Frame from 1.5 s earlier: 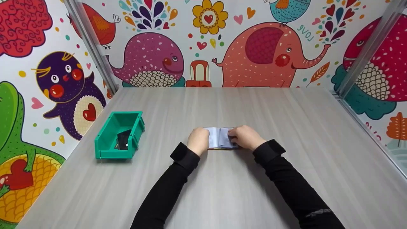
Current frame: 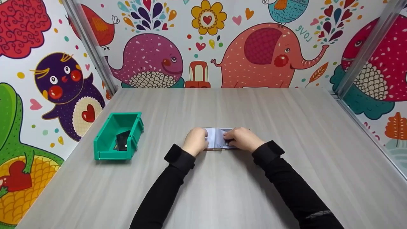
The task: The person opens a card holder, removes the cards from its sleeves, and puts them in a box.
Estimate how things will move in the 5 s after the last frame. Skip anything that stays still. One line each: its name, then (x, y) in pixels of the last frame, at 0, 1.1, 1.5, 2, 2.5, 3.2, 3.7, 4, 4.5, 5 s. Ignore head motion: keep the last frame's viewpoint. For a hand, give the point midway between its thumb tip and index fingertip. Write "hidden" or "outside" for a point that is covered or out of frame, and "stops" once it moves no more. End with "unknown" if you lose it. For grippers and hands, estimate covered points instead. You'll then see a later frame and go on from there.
left hand: (205, 144) (218, 146) (216, 146) (217, 146) (216, 144) (206, 143) (201, 143) stops
right hand: (226, 143) (226, 144) (226, 144) (228, 143) (231, 135) (231, 139) (231, 140) (231, 140) stops

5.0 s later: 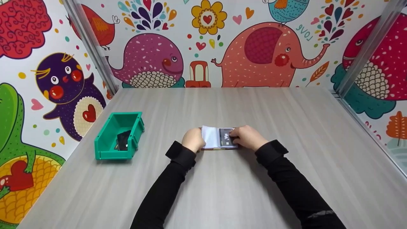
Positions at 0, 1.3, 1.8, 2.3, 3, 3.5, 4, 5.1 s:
left hand: (201, 143) (213, 136) (217, 138) (216, 139) (217, 140) (217, 138) (218, 140) (213, 138)

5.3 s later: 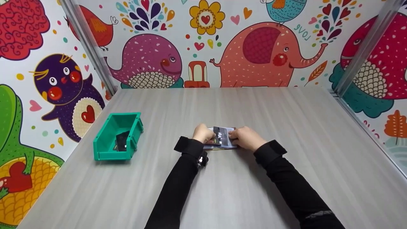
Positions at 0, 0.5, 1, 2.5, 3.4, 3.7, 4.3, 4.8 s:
black VIP card: (219, 135) (219, 135) (218, 135) (196, 131) (135, 122) (123, 125) (117, 130) (121, 134)
left hand: (212, 138) (215, 137) (216, 138) (192, 135) (131, 125) (119, 128) (110, 133) (115, 133)

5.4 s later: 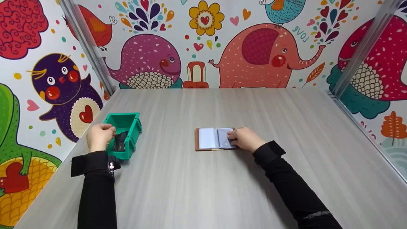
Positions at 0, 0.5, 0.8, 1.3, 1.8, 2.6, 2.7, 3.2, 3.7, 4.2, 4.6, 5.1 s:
left hand: (113, 129) (121, 125) (132, 123) (160, 126) (187, 131) (206, 142) (206, 142) (203, 144) stops

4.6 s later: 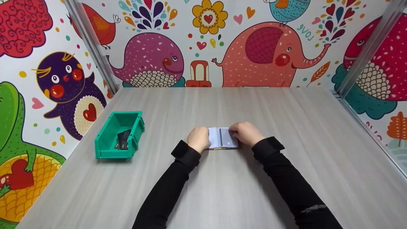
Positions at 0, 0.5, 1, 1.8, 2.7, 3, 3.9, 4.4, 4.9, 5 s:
left hand: (206, 144) (206, 144) (206, 144) (206, 144) (208, 144) (209, 145) (217, 143) (213, 142) (208, 142) (208, 143)
right hand: (232, 136) (233, 139) (233, 141) (232, 143) stops

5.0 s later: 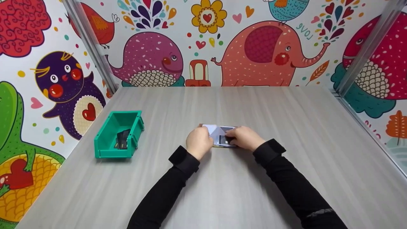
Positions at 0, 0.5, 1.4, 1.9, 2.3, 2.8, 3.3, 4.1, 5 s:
left hand: (207, 142) (206, 143) (200, 138) stops

